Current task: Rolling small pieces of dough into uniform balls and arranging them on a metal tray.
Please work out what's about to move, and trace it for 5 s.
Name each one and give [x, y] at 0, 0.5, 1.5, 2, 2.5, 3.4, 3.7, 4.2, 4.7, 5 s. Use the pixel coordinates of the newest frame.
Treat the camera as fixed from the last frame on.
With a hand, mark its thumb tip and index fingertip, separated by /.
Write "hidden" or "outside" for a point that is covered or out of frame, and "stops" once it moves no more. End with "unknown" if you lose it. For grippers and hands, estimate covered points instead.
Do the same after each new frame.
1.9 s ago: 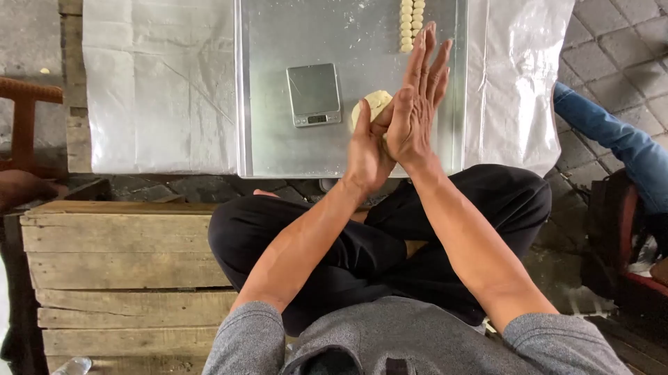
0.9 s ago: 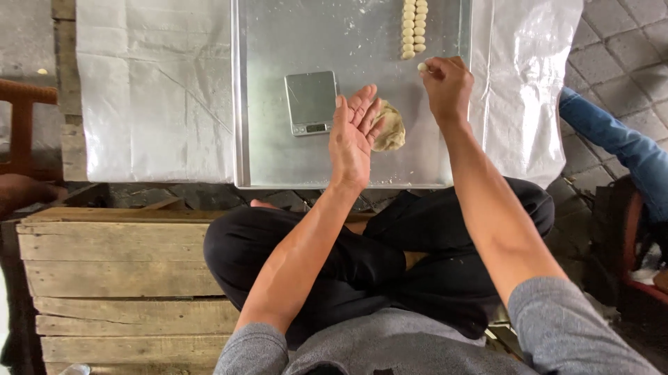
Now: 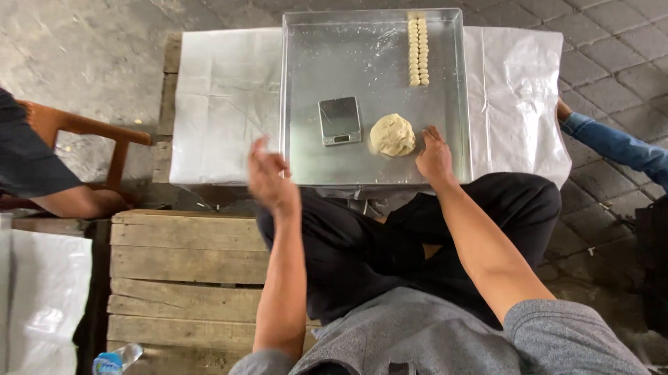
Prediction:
large lump of dough: [392, 135] [392, 135] [399, 114] [393, 145] [387, 143] [381, 151] [383, 148] [397, 147] [396, 149] [393, 153]
left hand: [252, 152]/[267, 139] [222, 287]/[199, 289] [234, 289]/[209, 291] stops
right hand: [425, 150]/[424, 133] [410, 170]/[415, 164] [395, 97]/[401, 99] [399, 154]/[392, 137] [378, 145]/[382, 130] [384, 135]/[385, 136] [390, 124]/[394, 143] [366, 153]/[368, 143] [402, 149]/[398, 140] [393, 141]/[396, 145]

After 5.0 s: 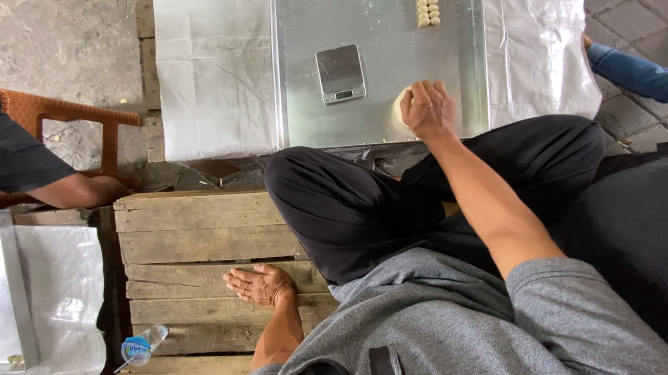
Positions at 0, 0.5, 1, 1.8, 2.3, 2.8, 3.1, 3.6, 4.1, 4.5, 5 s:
large lump of dough: [409, 106] [407, 105] [440, 85] [422, 102] [416, 109] [419, 93] [417, 91] [421, 93] [408, 103] [410, 105] [453, 68]
left hand: [255, 267]/[230, 271] [256, 268]/[230, 272] [256, 268]/[230, 273] [257, 267]/[231, 271] [258, 268]/[231, 272] [258, 269]/[232, 272] [259, 268]/[233, 272] [257, 269]/[232, 272] [258, 268]/[233, 273] [257, 268]/[232, 272] [290, 149]/[268, 136]
right hand: [410, 91]/[414, 96] [391, 119]/[402, 80] [445, 62]/[456, 65] [403, 108]/[429, 84] [408, 94]/[419, 96] [399, 100]/[430, 75] [407, 76]/[419, 64] [413, 98]/[434, 86] [389, 100]/[407, 98] [400, 94]/[414, 93] [474, 38]/[463, 49]

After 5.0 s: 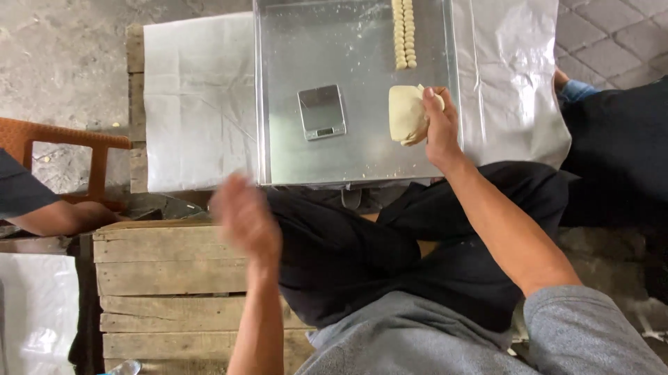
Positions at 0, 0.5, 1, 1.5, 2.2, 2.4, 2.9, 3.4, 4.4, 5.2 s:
large lump of dough: [410, 114] [372, 109] [373, 118] [386, 129] [386, 120] [386, 120] [390, 120] stops
small dough piece: hidden hidden hidden [413, 101] [392, 119] [386, 114] [373, 103] [360, 92] [313, 102] [386, 107]
silver digital scale: [323, 112] [323, 112] [323, 112] [323, 112] [323, 112] [323, 112] [323, 112] [323, 112] [312, 102] [309, 98]
left hand: [252, 191]/[229, 179] [389, 123]/[365, 101] [392, 134]/[364, 108] [391, 152]/[374, 104] [392, 118]/[392, 114] [380, 117]/[383, 115] [382, 118]/[383, 112] [358, 101]/[361, 90] [329, 117]/[301, 93] [386, 113]/[385, 98]
right hand: [427, 89]/[420, 97] [385, 114]/[384, 99] [391, 125]/[393, 121] [420, 105]/[418, 100] [396, 121]/[396, 118] [399, 123]/[398, 118] [407, 111]/[404, 109] [396, 108]/[399, 109] [398, 110]/[398, 113] [392, 107]/[396, 100]

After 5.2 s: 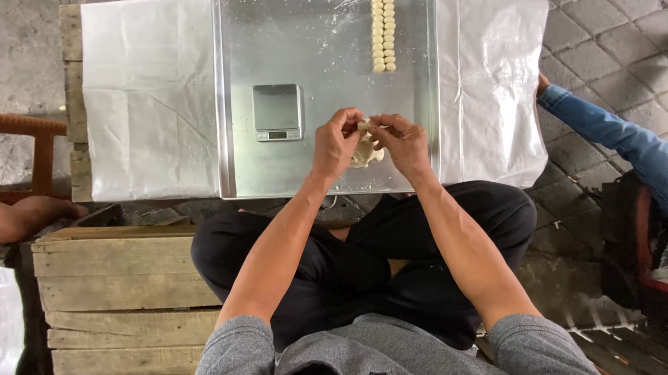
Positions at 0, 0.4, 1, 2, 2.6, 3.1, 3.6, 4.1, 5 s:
small dough piece: [363, 126] [367, 126] [372, 125] [368, 127] [374, 125] [373, 127] [385, 114] hidden hidden
left hand: [363, 131]/[362, 116] [164, 74]/[77, 92] [373, 133]/[374, 123] [370, 129]/[371, 119] [374, 129]/[371, 121] [366, 129]/[372, 122] [362, 151]/[363, 142] [355, 125]/[357, 109] [339, 129]/[375, 118]
right hand: [369, 128]/[374, 118] [379, 126]/[378, 122] [377, 125]/[379, 122] [370, 133]/[376, 122] [374, 130]/[377, 121] [370, 131]/[378, 125] [393, 117]/[393, 115] [349, 147]/[350, 142] [330, 163]/[345, 98]

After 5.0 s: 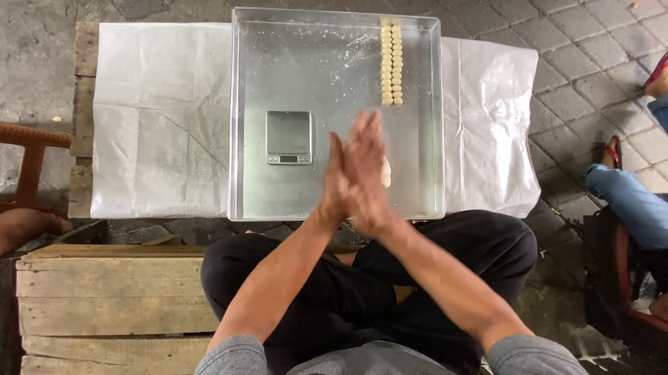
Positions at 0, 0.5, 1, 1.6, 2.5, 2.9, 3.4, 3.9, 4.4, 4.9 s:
small dough piece: hidden hidden hidden hidden [346, 156] [364, 144] [359, 106] [377, 29] hidden hidden
left hand: [361, 156]/[392, 147] [348, 141]/[384, 127] [357, 153]/[385, 134] [341, 140]/[376, 125] [311, 114]/[355, 100] [348, 123]/[367, 123] [362, 107]/[357, 105] [371, 33]/[371, 31] [369, 31]/[370, 26] [368, 52]/[371, 37]
right hand: [358, 190]/[376, 129] [368, 167]/[374, 114] [356, 184]/[355, 118] [373, 157]/[377, 106] [351, 166]/[347, 140] [363, 151]/[365, 137] [398, 153]/[392, 135] [401, 152]/[399, 136] [395, 158]/[396, 138] [401, 150]/[397, 137]

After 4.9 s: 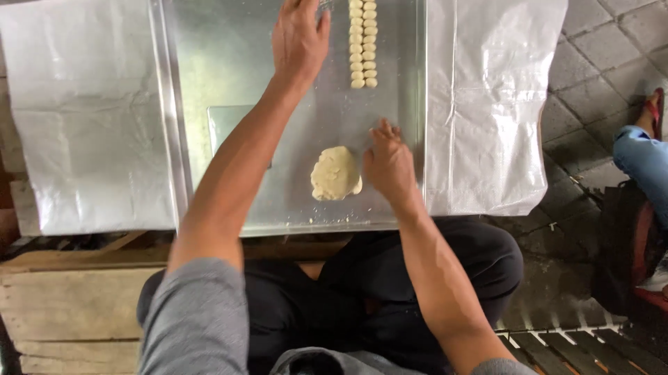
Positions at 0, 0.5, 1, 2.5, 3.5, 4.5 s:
large lump of dough: [336, 174] [342, 171] [340, 154] [311, 162] [327, 156] [320, 169]
small dough piece: hidden hidden hidden [259, 124] [345, 130] [322, 143]
left hand: [324, 28]/[325, 7] [354, 201]/[340, 151] [345, 176]/[341, 142] [263, 135]/[258, 130] [329, 157]/[323, 133] [324, 143]/[323, 132]
right hand: [375, 150]/[372, 131] [344, 185]/[355, 165] [347, 162]/[352, 154] [335, 145]/[334, 133] [355, 135]/[349, 126] [324, 151]/[332, 138]

